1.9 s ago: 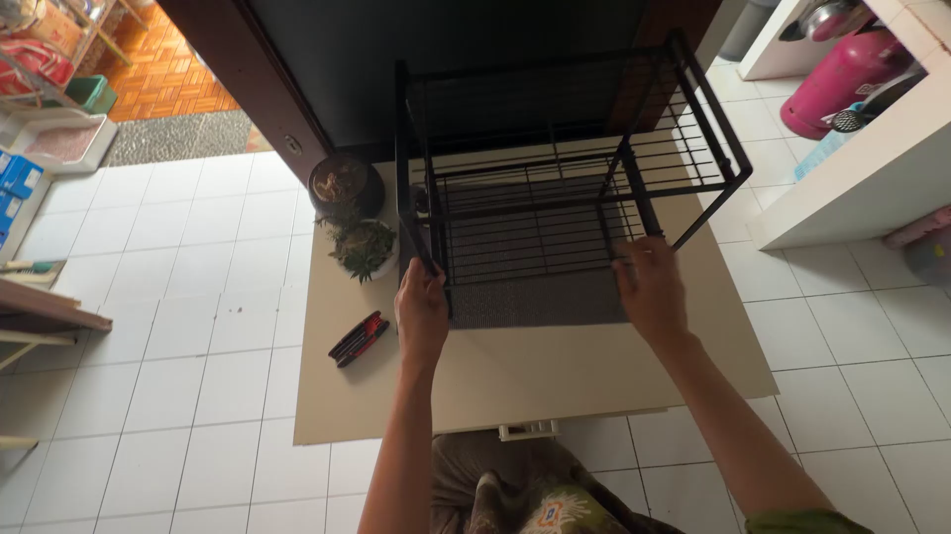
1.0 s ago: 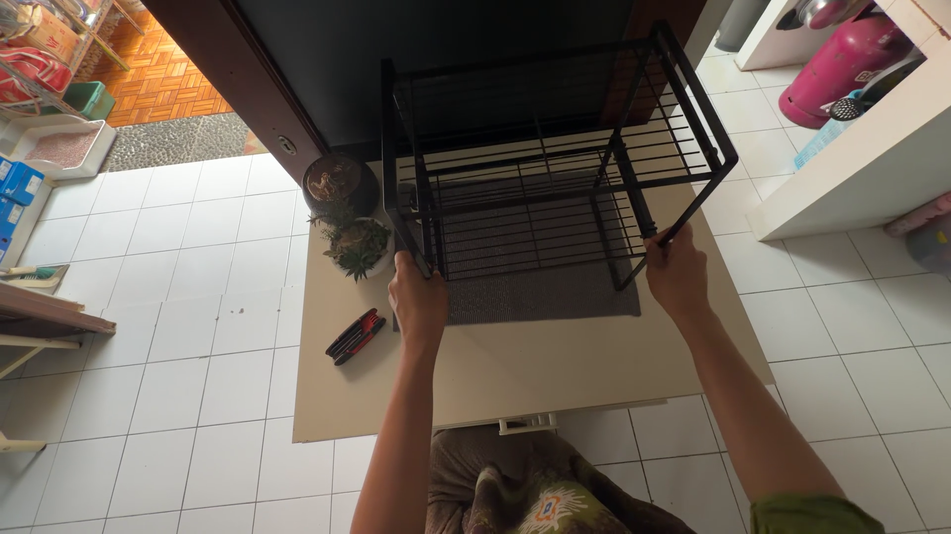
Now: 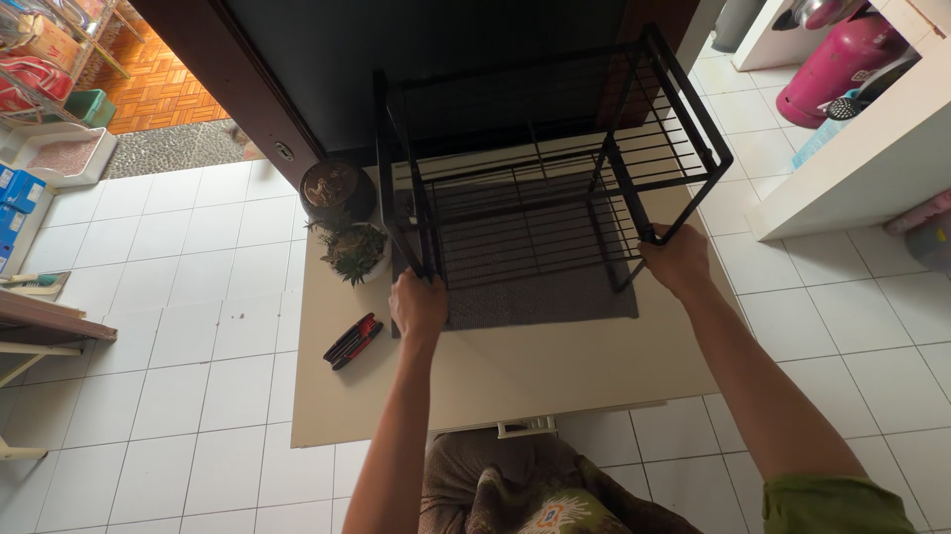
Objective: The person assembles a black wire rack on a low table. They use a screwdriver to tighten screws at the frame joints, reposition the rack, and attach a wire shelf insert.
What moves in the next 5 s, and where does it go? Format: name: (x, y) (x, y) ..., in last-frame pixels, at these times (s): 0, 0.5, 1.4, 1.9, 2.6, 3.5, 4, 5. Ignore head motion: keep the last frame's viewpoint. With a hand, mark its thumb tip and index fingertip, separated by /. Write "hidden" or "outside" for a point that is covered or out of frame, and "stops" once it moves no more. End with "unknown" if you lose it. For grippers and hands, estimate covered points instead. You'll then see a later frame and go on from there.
black wire rack: (532, 178) (572, 216) (586, 233) (591, 235) (598, 247) (574, 248) (582, 252) (582, 252)
red and black folding hex key set: (352, 341) (352, 341) (352, 341) (352, 341) (352, 341) (369, 334) (465, 396) (504, 440)
left hand: (435, 278)/(424, 279) (520, 353)/(484, 338) (424, 328)/(411, 307) (427, 300)/(441, 255) (431, 320)/(447, 260) (367, 356)/(352, 329) (465, 422)/(456, 382) (467, 450)/(501, 432)
right hand: (641, 247)/(647, 234) (692, 239)/(694, 225) (525, 403)/(547, 348) (540, 395)/(540, 382) (551, 390)/(548, 376) (542, 433)/(555, 379) (513, 461)/(509, 430) (503, 486)/(504, 416)

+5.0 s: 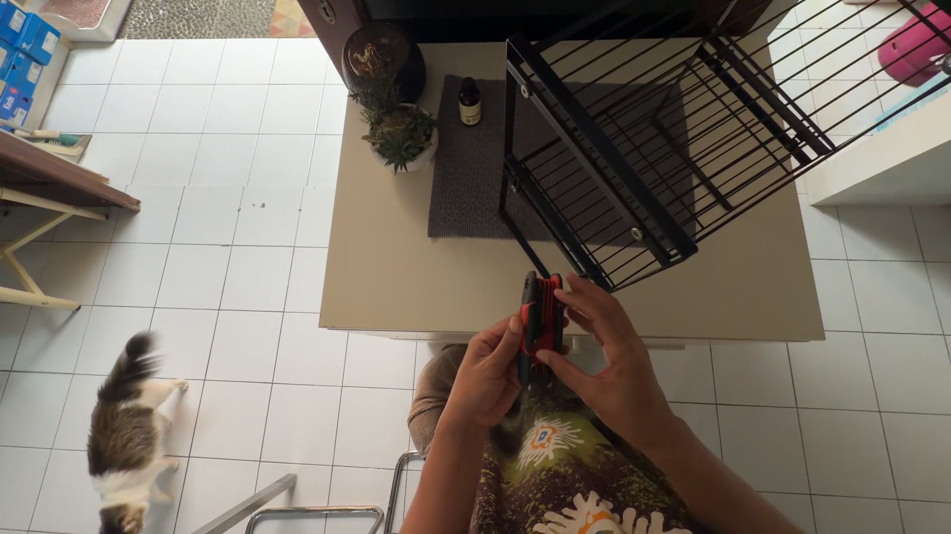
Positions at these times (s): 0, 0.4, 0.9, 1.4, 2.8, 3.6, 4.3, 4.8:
black wire rack: (669, 136) (669, 136) (669, 136) (669, 136) (758, 123) (800, 147) (614, 223) (626, 206)
red and black folding hex key set: (541, 323) (542, 329) (547, 359) (484, 361) (555, 149) (600, 150) (494, 284) (591, 354)
small silver screw: (525, 90) (525, 90) (525, 90) (525, 90) (678, 29) outside (557, 122) (462, 228)
small silver screw: (636, 233) (636, 233) (636, 233) (636, 233) (890, 146) hidden hidden (517, 52)
left hand: (508, 323)/(542, 313) (518, 323)/(544, 311) (536, 372)/(548, 339) (494, 349)/(496, 318) (584, 167)/(587, 148) (644, 170)/(628, 131) (540, 272)/(520, 242) (656, 361)/(633, 310)
right hand: (543, 357)/(557, 290) (545, 353)/(555, 291) (583, 290)/(559, 282) (600, 317)/(623, 298) (737, 266)/(712, 273) outside/(897, 243) (752, 121)/(748, 173) (712, 63)/(719, 118)

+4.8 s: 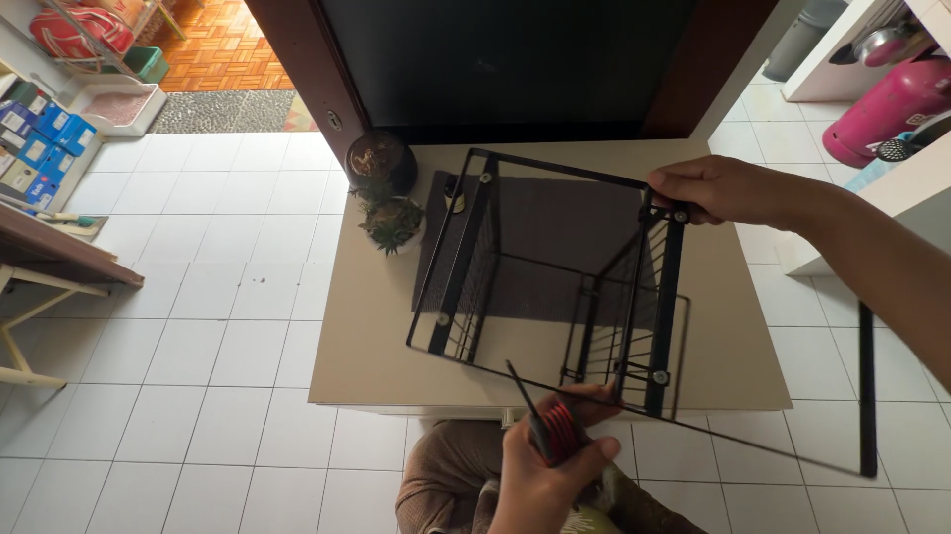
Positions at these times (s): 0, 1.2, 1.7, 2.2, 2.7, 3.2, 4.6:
red and black folding hex key set: (557, 436) (531, 417) (524, 455) (391, 342) (361, 310) (385, 296) (400, 278)
small silver screw: (486, 178) (467, 185) stops
left hand: (620, 442)/(600, 391) (572, 428)/(562, 397) (495, 470)/(518, 407) (410, 361)/(377, 315) (373, 305)/(287, 269) (437, 298)/(370, 239) (437, 293)/(428, 223)
right hand: (650, 178)/(664, 220) (626, 174)/(626, 147) (550, 426)/(509, 388) (475, 326)/(460, 300) (460, 350)/(449, 302) (462, 376)/(471, 310) (448, 366)/(470, 279)

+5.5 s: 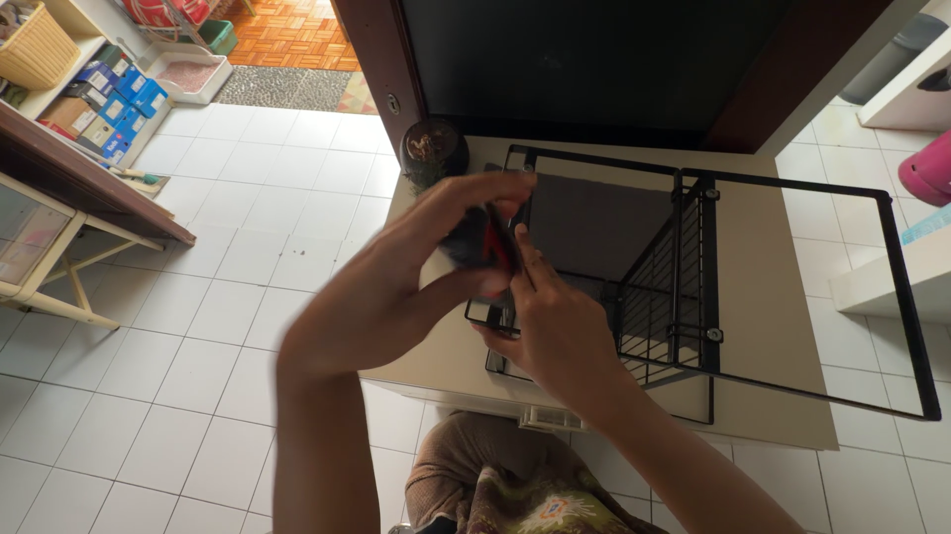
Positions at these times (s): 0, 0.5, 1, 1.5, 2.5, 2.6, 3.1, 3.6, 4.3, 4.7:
red and black folding hex key set: (484, 240) (520, 229) (483, 200) (488, 235) (513, 205) (519, 199) (494, 209) (368, 189) (320, 267) (319, 336)
small silver screw: hidden hidden hidden hidden hidden hidden hidden hidden (440, 309) (414, 358)
left hand: (524, 273)/(524, 187) (567, 235)/(543, 171) (551, 218)/(494, 146) (542, 258)/(504, 165) (562, 196)/(537, 138) (579, 208)/(540, 150) (554, 253)/(488, 194) (370, 159)/(341, 159) (287, 241)/(295, 243) (287, 314)/(295, 316)
right hand: (478, 335)/(523, 282) (484, 338)/(515, 288) (478, 333)/(518, 266) (483, 338)/(511, 275) (480, 340)/(484, 287) (483, 342)/(490, 287) (481, 343)/(504, 286) (483, 340)/(496, 277) (461, 362)/(494, 274) (410, 370)/(408, 351)

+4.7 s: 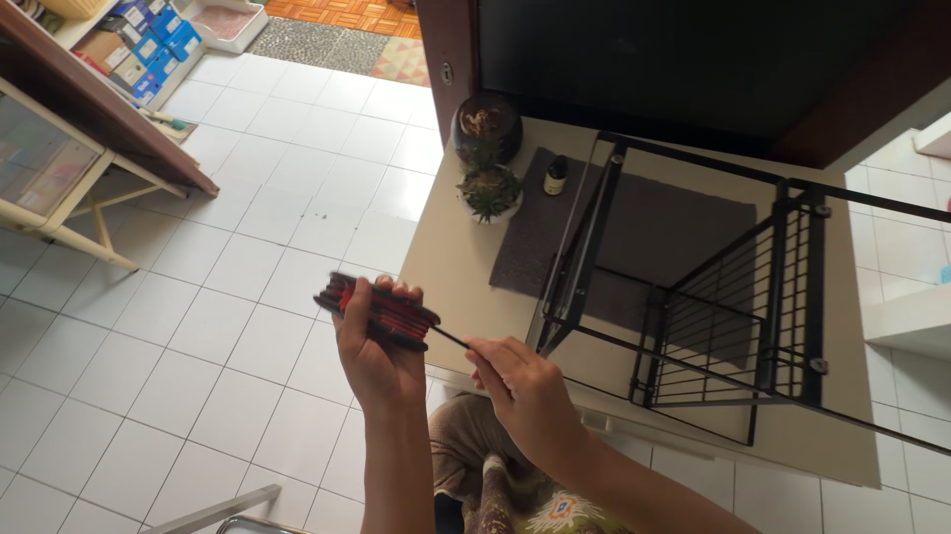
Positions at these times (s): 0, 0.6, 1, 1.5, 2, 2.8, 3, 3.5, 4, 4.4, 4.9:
red and black folding hex key set: (380, 313) (381, 334) (397, 317) (420, 238) (579, 89) (609, 68) (643, 79) (643, 65) (643, 52) (626, 67) (648, 79)
small silver screw: (473, 349) (471, 310) (471, 295) stops
left hand: (353, 286)/(358, 289) (364, 312)/(356, 324) (383, 301)/(375, 309) (400, 228)/(383, 213) (616, 92)/(565, 22) (648, 89)/outside (671, 105)/(681, 17) (712, 75)/(693, 11) (713, 60)/(660, 12) (637, 79)/(653, 2) (662, 105)/(667, 46)
right hand: (470, 360)/(468, 340) (468, 293)/(463, 288) (463, 300)/(467, 279) (479, 384)/(462, 365) (629, 196)/(631, 174) (609, 171)/(595, 161) (609, 169)/(596, 160) (601, 167)/(598, 160) (601, 168)/(591, 168) (599, 170)/(590, 172) (594, 169)/(597, 155)

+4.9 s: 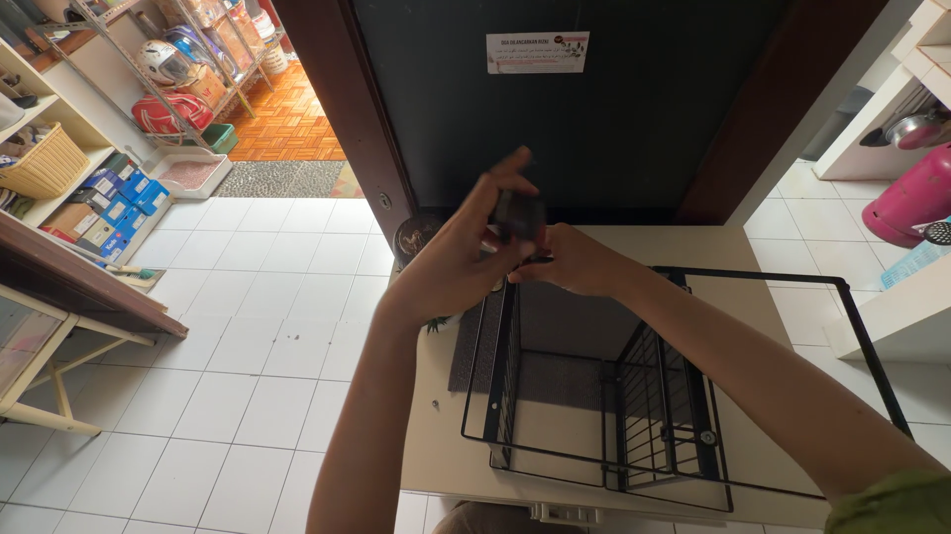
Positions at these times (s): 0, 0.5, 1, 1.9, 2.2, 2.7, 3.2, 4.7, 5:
red and black folding hex key set: (519, 223) (512, 197) (462, 190) (392, 236) (367, 327) (396, 364) (371, 416) (386, 416) (412, 418)
small silver screw: hidden hidden hidden (470, 285) (442, 344) (466, 373) (443, 418) (443, 391) (444, 395)
left hand: (534, 243)/(528, 194) (535, 222)/(508, 177) (522, 173)/(447, 168) (367, 201)/(349, 192) (337, 305)/(325, 302) (368, 344)/(360, 342) (340, 401)/(335, 398) (371, 397)/(357, 395) (390, 391)/(376, 397)
right hand: (509, 283)/(512, 266) (513, 278)/(508, 282) (508, 281)/(505, 282) (518, 285)/(503, 283) (523, 288)/(502, 278) (555, 338)/(534, 312) (443, 430)/(446, 422) (433, 397)/(443, 379) (464, 502)/(455, 485)

